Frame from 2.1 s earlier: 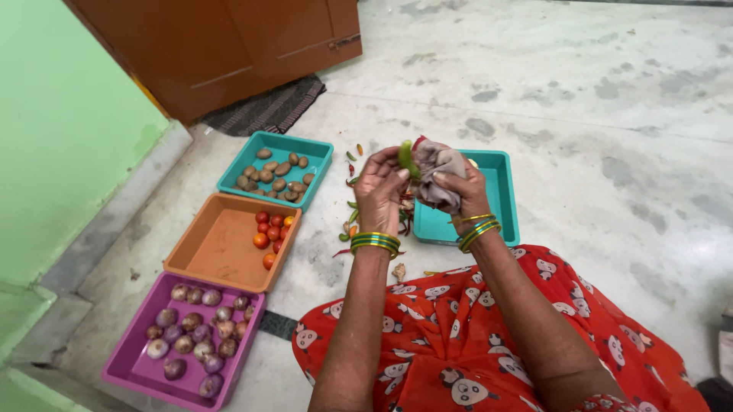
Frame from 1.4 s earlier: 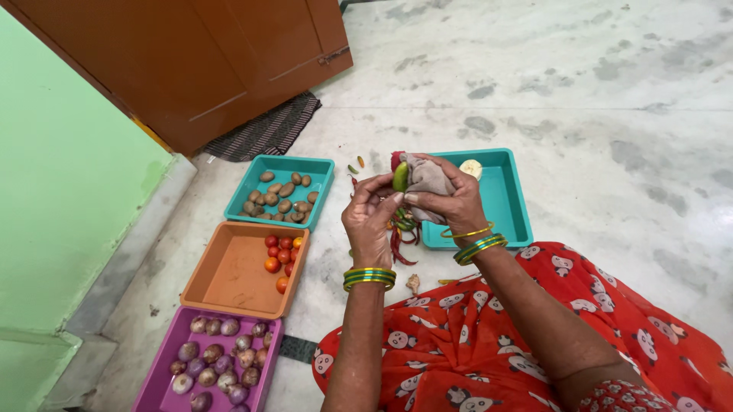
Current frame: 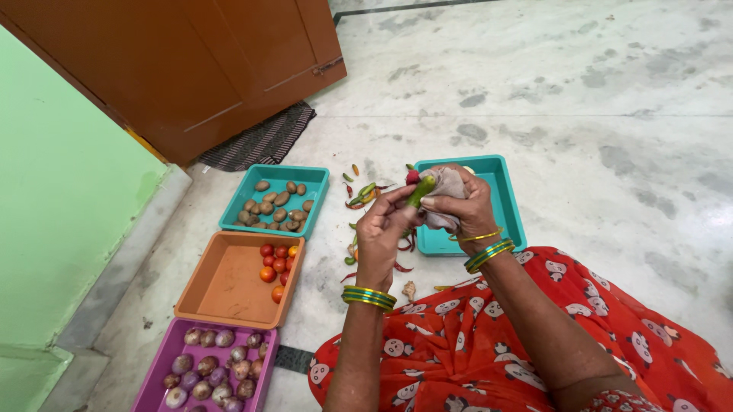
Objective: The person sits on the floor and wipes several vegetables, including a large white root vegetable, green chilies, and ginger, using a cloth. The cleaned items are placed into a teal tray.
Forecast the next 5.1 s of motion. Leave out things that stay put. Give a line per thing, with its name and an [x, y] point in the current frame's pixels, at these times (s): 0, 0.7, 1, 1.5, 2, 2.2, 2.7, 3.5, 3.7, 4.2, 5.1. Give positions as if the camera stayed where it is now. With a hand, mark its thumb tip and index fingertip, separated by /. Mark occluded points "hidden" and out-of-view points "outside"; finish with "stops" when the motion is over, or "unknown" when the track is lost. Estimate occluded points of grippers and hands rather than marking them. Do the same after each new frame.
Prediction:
grey wiping cloth: [447, 195] [438, 201] [427, 212] [431, 219] [436, 217] [433, 219] [433, 219] [427, 214] [431, 216] [437, 220] [417, 222]
large green chili: [421, 190] [412, 193] [388, 199] [389, 201] [396, 203] [389, 205] [389, 205] [398, 203] [411, 209] [412, 214] [390, 207]
left hand: [411, 210]/[412, 189] [407, 209]/[404, 200] [393, 204]/[390, 193] [387, 209]/[387, 195] [389, 211]/[394, 190] [397, 214]/[393, 188] [392, 212]/[377, 186] [401, 217]/[393, 195] [409, 224]/[407, 200] [414, 227]/[409, 208] [395, 217]/[387, 202]
right hand: [428, 201]/[428, 177] [420, 211]/[422, 185] [408, 223]/[412, 195] [418, 221]/[415, 202] [420, 219]/[423, 202] [408, 226]/[418, 207] [418, 224]/[416, 209] [428, 226]/[414, 176] [419, 223]/[417, 185] [425, 217]/[426, 199] [403, 226]/[404, 199]

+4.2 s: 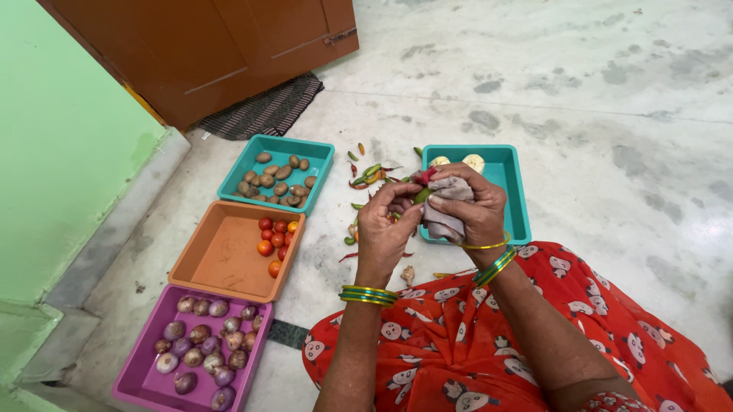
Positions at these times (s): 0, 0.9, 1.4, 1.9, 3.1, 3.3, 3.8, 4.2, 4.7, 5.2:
grey wiping cloth: [448, 204] [426, 205] [424, 208] [423, 207] [434, 207] [436, 205] [440, 206] [442, 204] [435, 205] [428, 208]
large green chili: [421, 196] [399, 187] [396, 189] [396, 187] [409, 186] [411, 186] [414, 201] [417, 197] [410, 198] [405, 198]
left hand: [423, 209]/[418, 189] [403, 198]/[396, 182] [391, 194]/[385, 177] [391, 193]/[385, 176] [405, 200]/[405, 172] [406, 201]/[403, 174] [403, 203]/[406, 186] [412, 208]/[409, 191] [403, 204]/[400, 193] [398, 204]/[393, 189]
right hand: [435, 200]/[438, 181] [411, 207]/[415, 179] [412, 208]/[414, 181] [407, 211]/[412, 185] [419, 205]/[422, 180] [422, 202]/[424, 175] [426, 200]/[425, 173] [429, 197]/[433, 176] [422, 201]/[422, 177] [417, 205]/[417, 181]

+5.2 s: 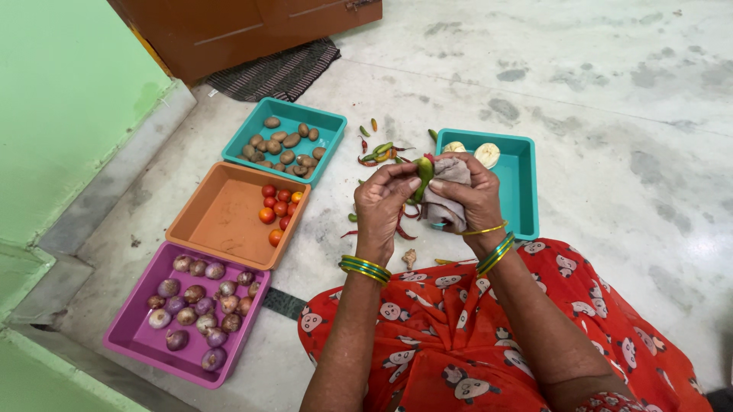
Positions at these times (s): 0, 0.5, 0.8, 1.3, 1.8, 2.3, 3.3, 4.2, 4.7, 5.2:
grey wiping cloth: [447, 189] [440, 193] [437, 192] [437, 192] [437, 195] [451, 193] [464, 219] [413, 249] [424, 241] [426, 180]
large green chili: [424, 176] [414, 167] [410, 167] [409, 165] [402, 167] [417, 166] [451, 214] [456, 213] [456, 213] hidden
small ginger piece: [409, 259] [409, 259] [409, 259] [409, 259] [409, 259] [409, 259] [409, 259] [409, 259] [414, 239] [411, 156]
left hand: [415, 182]/[412, 166] [413, 179]/[411, 174] [408, 176]/[410, 170] [410, 179]/[403, 159] [395, 174]/[393, 152] [410, 171]/[411, 152] [422, 208]/[422, 198] [376, 227]/[376, 221] [380, 222]/[380, 217] [406, 177]/[401, 155]
right hand: [435, 184]/[438, 160] [427, 188]/[433, 164] [420, 191]/[429, 168] [419, 192]/[428, 164] [421, 194]/[426, 170] [439, 184]/[442, 173] [459, 213]/[464, 210] [412, 252]/[409, 245] [418, 248]/[419, 237] [414, 181]/[418, 152]

